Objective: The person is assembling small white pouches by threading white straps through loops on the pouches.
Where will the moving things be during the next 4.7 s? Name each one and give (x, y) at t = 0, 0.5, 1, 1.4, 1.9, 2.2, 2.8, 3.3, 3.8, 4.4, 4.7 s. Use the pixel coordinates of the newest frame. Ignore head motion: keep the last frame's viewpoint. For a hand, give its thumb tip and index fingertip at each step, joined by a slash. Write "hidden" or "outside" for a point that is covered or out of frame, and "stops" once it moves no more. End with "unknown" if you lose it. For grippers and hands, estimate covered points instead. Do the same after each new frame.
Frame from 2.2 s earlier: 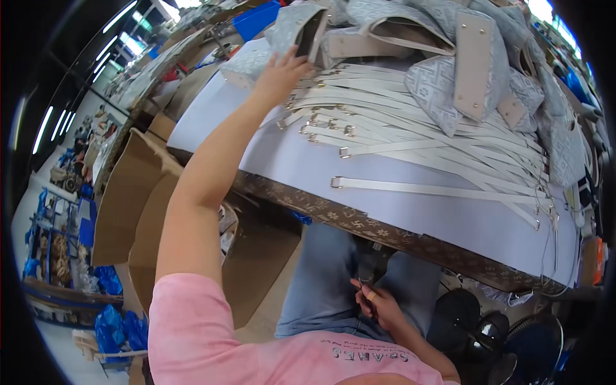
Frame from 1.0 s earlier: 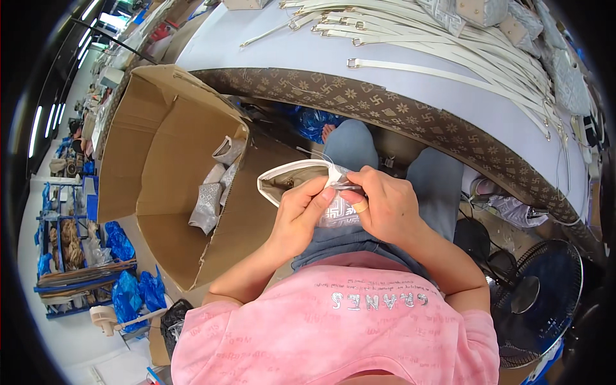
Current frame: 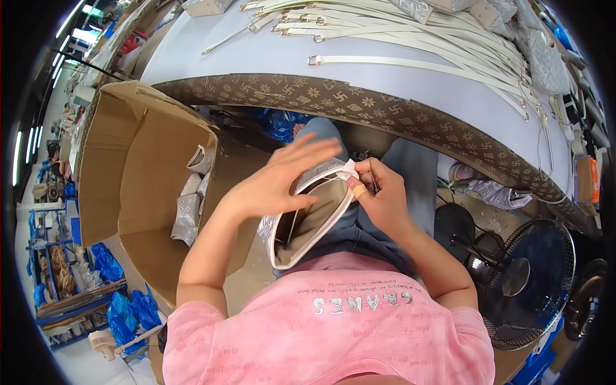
white patterned zip pouch: (306, 212) (309, 243) (316, 246) (316, 246) (317, 251) (316, 252) (315, 252) (316, 246) stops
small dark thread snips: (348, 199) (360, 206) (370, 212) (375, 212) (382, 212) (383, 215) (391, 215) (383, 214) (374, 213) (390, 219) (376, 249)
left hand: (315, 176)/(330, 149) (344, 195)/(354, 197) (355, 210)/(355, 207) (356, 210)/(357, 207) (358, 214)/(364, 210) (359, 213)/(363, 210) (358, 223)/(360, 210) (352, 211)/(351, 204) (347, 211)/(347, 206) (344, 219)/(349, 214) (338, 209)/(341, 208)
right hand: (349, 184)/(356, 171) (364, 230)/(354, 219) (372, 215)/(364, 215) (372, 218)/(367, 215) (378, 221)/(380, 217) (375, 224)/(376, 218) (370, 232)/(368, 228) (390, 222)/(377, 197) (397, 227)/(374, 205) (387, 235)/(365, 213) (371, 244)/(363, 228)

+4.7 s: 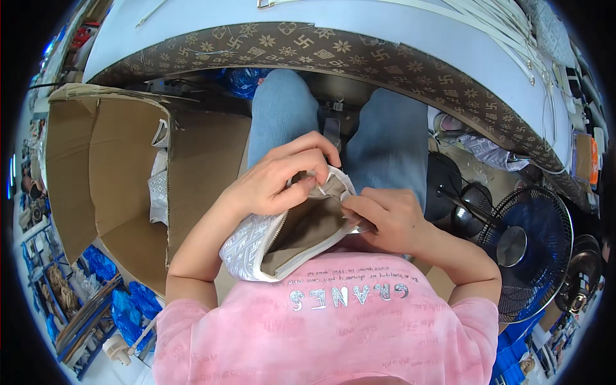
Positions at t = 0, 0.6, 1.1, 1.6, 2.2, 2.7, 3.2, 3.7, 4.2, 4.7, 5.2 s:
white patterned zip pouch: (287, 231) (286, 236) (287, 235) (289, 233) (279, 224) (303, 104) (327, 139) (350, 137) (351, 141) stops
small dark thread snips: (362, 226) (376, 225) (390, 206) (377, 187) (355, 188) (345, 187) (360, 187) (375, 186) (390, 186) (395, 194) (392, 197)
left hand: (312, 184)/(316, 183) (335, 199)/(344, 194) (335, 199)/(336, 185) (336, 193)/(336, 187) (302, 174)/(299, 160) (304, 168)/(293, 145) (318, 171)/(301, 152) (345, 181)/(336, 167) (345, 191)/(352, 178) (349, 185)/(354, 180) (351, 194)/(358, 187)
right hand: (355, 219)/(344, 204) (353, 220)/(354, 217) (362, 216)/(364, 210) (367, 211)/(364, 185) (342, 198)/(344, 179) (336, 164)/(328, 146) (356, 189)/(342, 149) (389, 201)/(365, 180) (394, 198)/(378, 179) (391, 204)/(387, 184) (402, 204)/(393, 190)

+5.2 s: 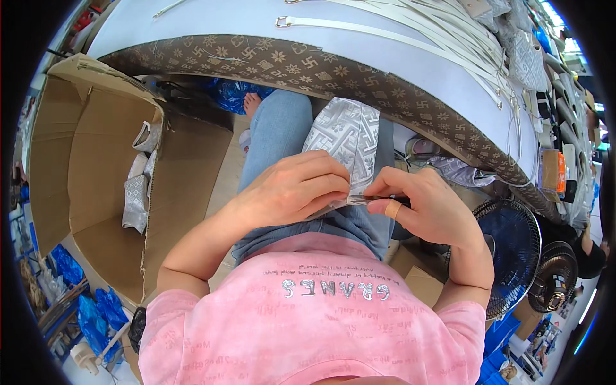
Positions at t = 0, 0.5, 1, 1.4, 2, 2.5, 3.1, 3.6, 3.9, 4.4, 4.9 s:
white patterned zip pouch: (342, 152) (344, 153) (309, 148) (81, 149) hidden hidden hidden hidden hidden hidden hidden
white patterned zip pouch: hidden hidden outside outside hidden (267, 188) (280, 171) (277, 169) (279, 170) (289, 181) (273, 220)
small dark thread snips: (375, 199) (369, 201) (392, 174) (326, 172) (328, 168) (319, 127) (335, 155) (309, 161) (327, 162) (352, 163) (342, 172)
left hand: (340, 196)/(347, 189) (343, 197)/(350, 190) (271, 167)/(276, 126) unknown
right hand: (384, 206)/(377, 193) (379, 205)/(379, 197) (401, 168)/(371, 160) (337, 170)/(320, 180) (315, 175)/(315, 182) (281, 148)/(283, 124) (313, 164)/(324, 143) (311, 172)/(322, 157) (322, 174)/(332, 162) (323, 152)/(337, 131) (332, 192)/(332, 174)

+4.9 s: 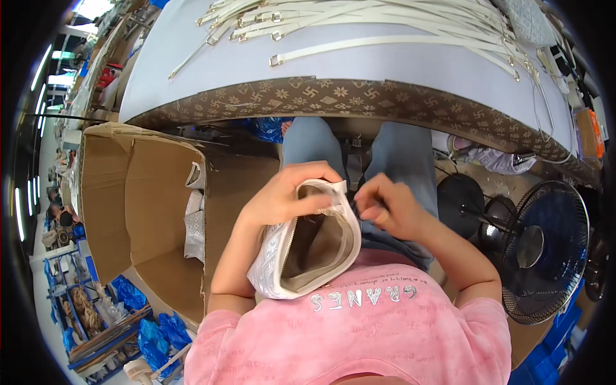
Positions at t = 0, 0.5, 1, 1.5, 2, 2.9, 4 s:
white patterned zip pouch: (303, 243) (312, 249) (316, 249) (318, 252) (312, 252) stops
small dark thread snips: (361, 190) (358, 198) (368, 198) (373, 196) (370, 212) (368, 203) hidden
left hand: (325, 193)/(339, 185) (341, 196)/(341, 193) (344, 199)/(342, 195) (348, 199)/(344, 194) (342, 200)/(339, 200) (341, 221)/(343, 212) (335, 208)/(333, 199)
right hand: (358, 210)/(355, 192) (361, 202)/(356, 206) (361, 208)/(360, 207) (366, 210)/(371, 208) (358, 231)/(362, 225) (368, 225)/(366, 210) (374, 217)/(378, 207)

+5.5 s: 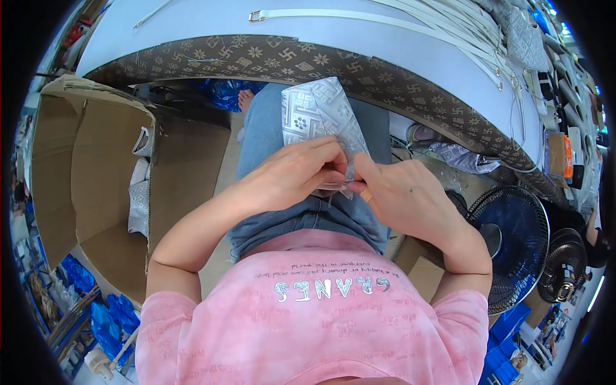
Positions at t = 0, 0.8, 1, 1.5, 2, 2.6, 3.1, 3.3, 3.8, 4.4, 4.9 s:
white patterned zip pouch: hidden hidden hidden hidden (245, 153) (250, 146) (257, 152) (270, 160) (255, 207) (283, 215) (284, 221)
small dark thread snips: (348, 182) (352, 147) (357, 153) (372, 154) (302, 150) (300, 140) (329, 151) (348, 134) (337, 170) (334, 159) (342, 165)
right hand: (360, 189)/(371, 174) (350, 136)/(338, 137) (356, 131)/(340, 135) (374, 135)/(355, 137) (291, 162)/(295, 136) (293, 148)/(307, 137) (300, 143)/(313, 116) (316, 131)/(325, 107) (320, 152)/(318, 145) (339, 160)/(327, 159) (337, 171)/(337, 167)

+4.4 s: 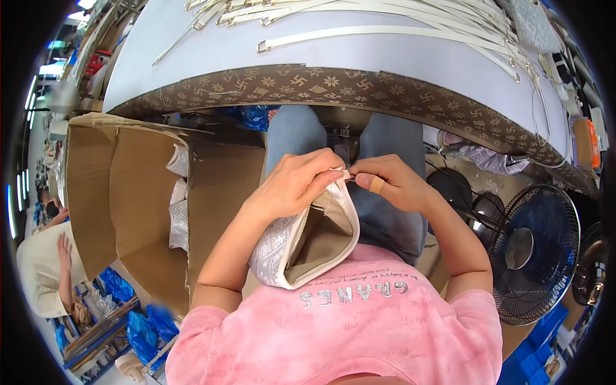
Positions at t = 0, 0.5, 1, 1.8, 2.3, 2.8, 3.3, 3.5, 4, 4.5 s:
white patterned zip pouch: (304, 236) (304, 241) (304, 243) (301, 233) (301, 234) (299, 230) (301, 234) (302, 235) (293, 219) (306, 131)
small dark thread snips: (354, 177) (361, 183) (363, 181) (362, 186) (365, 186) (367, 186) (351, 187) (349, 186) (344, 183) (362, 204)
left hand: (337, 176)/(336, 171) (336, 177)/(335, 173) (337, 178)/(336, 168) (329, 194)/(325, 187) (329, 190)/(326, 184) (327, 187)/(317, 181) (330, 198)/(317, 195) (332, 200)/(320, 196) (302, 170)/(301, 159) (299, 189)/(300, 181)
right hand: (358, 179)/(348, 177) (357, 189)/(358, 185) (353, 195)/(357, 186) (349, 201)/(349, 186) (357, 197)/(356, 180) (341, 199)/(340, 193) (355, 195)/(351, 172) (362, 194)/(351, 175) (337, 187)/(339, 174) (345, 182)/(340, 172)

